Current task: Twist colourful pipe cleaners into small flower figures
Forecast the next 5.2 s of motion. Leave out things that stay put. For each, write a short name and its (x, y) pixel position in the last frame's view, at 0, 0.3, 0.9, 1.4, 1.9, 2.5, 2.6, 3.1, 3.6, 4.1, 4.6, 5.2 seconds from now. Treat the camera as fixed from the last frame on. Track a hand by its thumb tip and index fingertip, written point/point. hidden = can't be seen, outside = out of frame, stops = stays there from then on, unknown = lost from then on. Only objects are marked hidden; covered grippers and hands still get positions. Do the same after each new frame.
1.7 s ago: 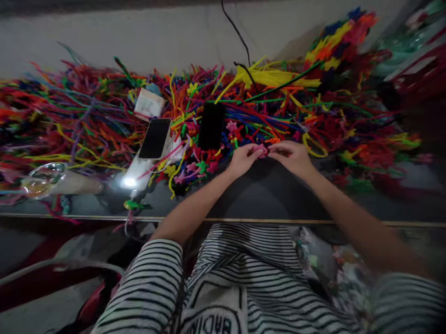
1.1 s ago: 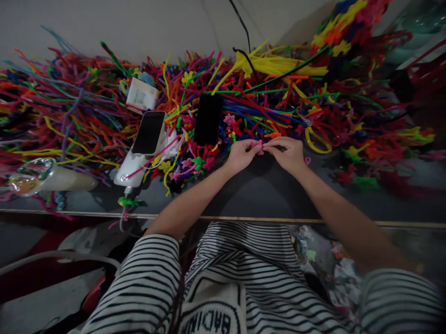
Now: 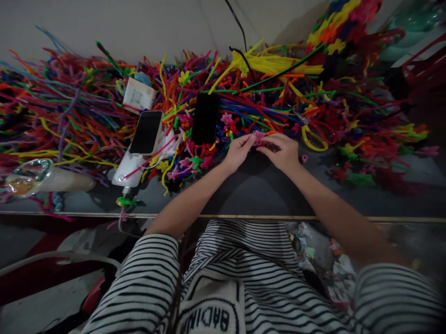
left hand: (258, 134)/(262, 135) (262, 137)/(261, 143) (262, 140)/(259, 148) (263, 141)/(260, 149) (261, 137)/(261, 143) (262, 138)/(259, 148) (262, 138)/(259, 148) (262, 136)/(260, 146) (259, 135)/(259, 141) (263, 141)/(262, 141) (266, 145)/(261, 144) (262, 144)/(261, 144)
right hand: (257, 146)/(258, 142) (264, 139)/(261, 139) (263, 142)/(259, 144) (263, 141)/(261, 145) (260, 143)/(262, 137) (262, 143)/(259, 144) (261, 143)/(260, 144) (264, 140)/(260, 144) (267, 138)/(264, 137) (265, 142)/(263, 143) (267, 139)/(265, 146) (266, 144)/(264, 146)

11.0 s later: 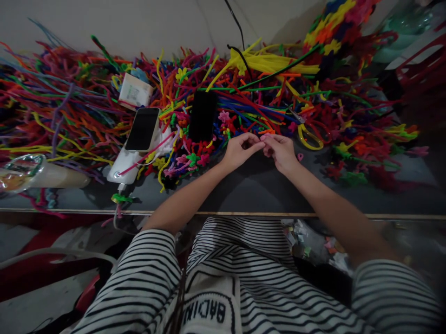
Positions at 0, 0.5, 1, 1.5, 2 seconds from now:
small pink pipe cleaner flower: (267, 142) (256, 136) (255, 137) (257, 141) (259, 138)
left hand: (266, 145)/(259, 145) (254, 137)/(253, 139) (250, 136)/(251, 139) (255, 142)/(255, 142) (260, 137)/(254, 139)
right hand: (261, 135)/(261, 142) (255, 138)/(254, 131) (251, 139)/(250, 137) (252, 141)/(254, 143) (251, 137)/(256, 141)

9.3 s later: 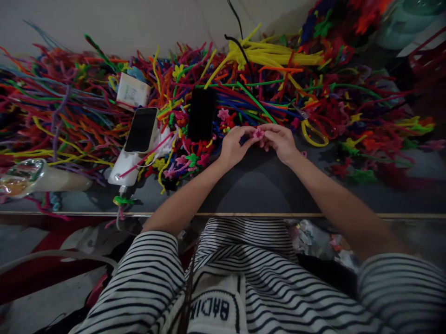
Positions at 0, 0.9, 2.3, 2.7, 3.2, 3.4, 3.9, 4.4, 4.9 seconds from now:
small pink pipe cleaner flower: (259, 135) (259, 135) (261, 146) (263, 136) (261, 137) (260, 137) (260, 137) (260, 137) (258, 132)
right hand: (261, 132)/(256, 129) (259, 134)/(259, 136) (255, 147)/(259, 146) (254, 137)/(263, 138) (255, 136)/(263, 140) (256, 136)/(264, 140) (256, 134)/(260, 139) (257, 136)/(258, 139) (256, 134)/(256, 134)

